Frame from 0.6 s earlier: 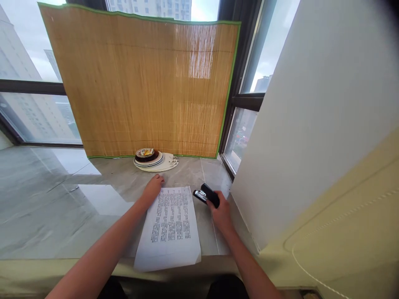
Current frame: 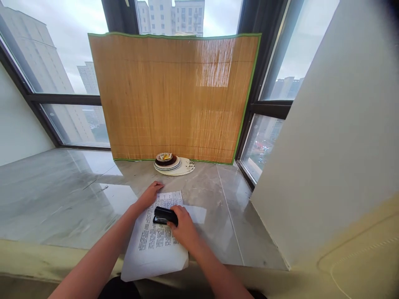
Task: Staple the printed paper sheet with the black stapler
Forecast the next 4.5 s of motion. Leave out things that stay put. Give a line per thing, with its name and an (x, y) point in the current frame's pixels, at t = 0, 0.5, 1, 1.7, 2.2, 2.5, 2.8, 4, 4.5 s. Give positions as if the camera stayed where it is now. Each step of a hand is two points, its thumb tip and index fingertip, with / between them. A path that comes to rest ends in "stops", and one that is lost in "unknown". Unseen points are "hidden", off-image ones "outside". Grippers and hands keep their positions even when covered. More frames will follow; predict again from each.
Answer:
black stapler: (165, 217) (175, 213) (172, 213) (172, 213) (171, 214) (170, 216) (169, 214) (210, 208) (209, 211)
printed paper sheet: (158, 234) (158, 234) (158, 234) (158, 234) (158, 234) (158, 234) (158, 234) (158, 234) (169, 238)
left hand: (157, 190)/(165, 188) (153, 211)/(160, 204) (153, 213)/(160, 204) (145, 211)/(155, 204) (144, 208)/(150, 205) (146, 208)/(152, 204) (149, 212)/(153, 207) (162, 226)/(166, 217) (168, 231)/(175, 218)
right hand: (172, 224)/(168, 213) (178, 219)/(178, 207) (176, 213)/(177, 208) (184, 208)/(180, 207) (176, 214)/(176, 208) (176, 220)/(173, 212) (175, 218)/(173, 211) (212, 211)/(213, 203) (208, 214)/(205, 203)

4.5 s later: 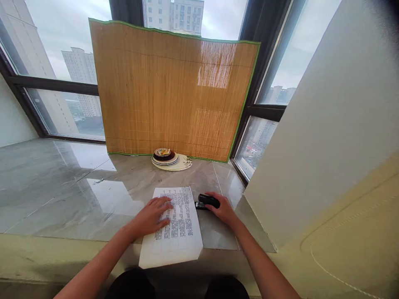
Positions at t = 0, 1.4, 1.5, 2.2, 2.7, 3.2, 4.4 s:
black stapler: (208, 202) (213, 185) (213, 185) (189, 213) (189, 212) (167, 208) (191, 215)
printed paper sheet: (172, 225) (187, 211) (185, 212) (180, 216) stops
left hand: (169, 220)/(175, 209) (186, 192)/(191, 190) (185, 192)/(190, 190) (173, 209)/(177, 202) (165, 203)/(171, 198) (144, 199)/(153, 196) (155, 204)/(165, 199)
right hand: (207, 205)/(204, 194) (212, 187)/(211, 180) (213, 186)/(212, 179) (190, 214)/(189, 202) (198, 212)/(199, 205) (174, 211)/(166, 206) (161, 208)/(153, 214)

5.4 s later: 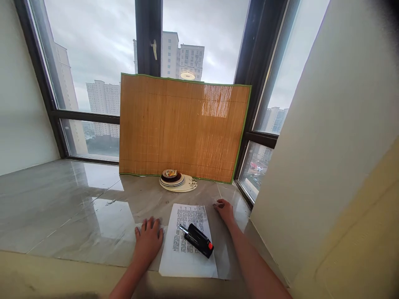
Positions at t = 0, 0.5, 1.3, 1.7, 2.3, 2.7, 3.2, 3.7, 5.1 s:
left hand: (159, 232)/(158, 223) (167, 210)/(172, 205) (175, 224)/(179, 224) (181, 228)/(185, 229) (183, 231)/(187, 235) (183, 232)/(185, 229) (182, 228)/(183, 231) (183, 232)/(184, 233) (181, 239)/(185, 244)
right hand: (217, 207)/(216, 205) (217, 218)/(215, 219) (198, 257)/(199, 232) (203, 252)/(199, 238) (204, 251)/(200, 235) (205, 250)/(200, 234) (205, 250)/(200, 232) (205, 250)/(201, 232) (208, 245)/(204, 231)

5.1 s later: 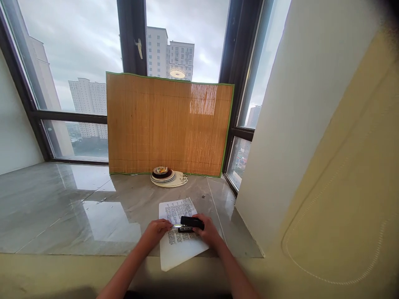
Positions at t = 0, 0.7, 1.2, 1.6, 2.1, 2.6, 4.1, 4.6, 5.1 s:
black stapler: (191, 224) (180, 227) (199, 229) (184, 229) (176, 224) (177, 225) (208, 212) (204, 212) (204, 213)
printed paper sheet: (180, 233) (180, 233) (198, 229) (186, 231) (178, 227) (179, 228) (182, 229) (185, 232) (186, 232)
left hand: (171, 227)/(175, 230) (164, 223)/(166, 218) (133, 218)/(135, 215) (134, 218)/(136, 215) (134, 217)/(136, 215) (133, 218)/(135, 216) (193, 234)/(200, 218) (192, 236)/(201, 220) (195, 238)/(202, 222)
right hand: (196, 230)/(193, 218) (182, 232)/(181, 219) (204, 224)/(202, 217) (186, 236)/(182, 223) (178, 233)/(176, 219) (177, 233)/(176, 219) (212, 216)/(206, 204) (211, 218)/(203, 207) (212, 219)/(202, 208)

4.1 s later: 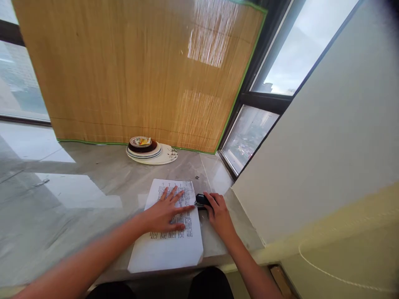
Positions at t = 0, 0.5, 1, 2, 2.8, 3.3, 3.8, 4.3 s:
black stapler: (204, 201) (185, 184) (183, 185) (177, 190) (183, 186) (194, 187) (218, 199) (227, 216)
left hand: (185, 231)/(194, 208) (184, 232)/(195, 211) (187, 234)/(195, 211) (189, 235)/(197, 214) (188, 234)/(197, 212) (187, 232)/(194, 205) (186, 222)/(194, 206) (85, 205)/(79, 196)
right hand: (208, 205)/(203, 192) (209, 208)/(200, 196) (208, 209)/(197, 197) (207, 208)/(196, 198) (211, 204)/(204, 190) (212, 201)/(208, 189) (214, 199)/(215, 190) (213, 200)/(214, 191)

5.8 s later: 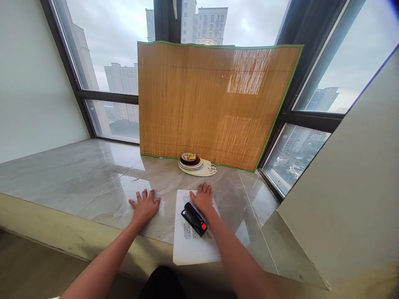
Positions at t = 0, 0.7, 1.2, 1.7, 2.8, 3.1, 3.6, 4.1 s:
black stapler: (195, 218) (195, 218) (200, 217) (214, 221) (208, 221) (198, 225) (198, 223) (207, 212)
printed paper sheet: (195, 226) (185, 224) (207, 225) stops
left hand: (157, 197)/(153, 191) (153, 195)/(151, 191) (159, 199)/(164, 194) (189, 218)/(191, 206) (185, 211)/(185, 201) (175, 202)/(180, 201) (178, 207)/(182, 200) (174, 211)/(175, 202)
right hand: (192, 192)/(201, 185) (186, 195)/(185, 189) (192, 214)/(198, 208) (211, 222)/(210, 211) (208, 220)/(206, 212) (199, 223)/(192, 219) (196, 232)/(188, 225) (208, 212)/(209, 206)

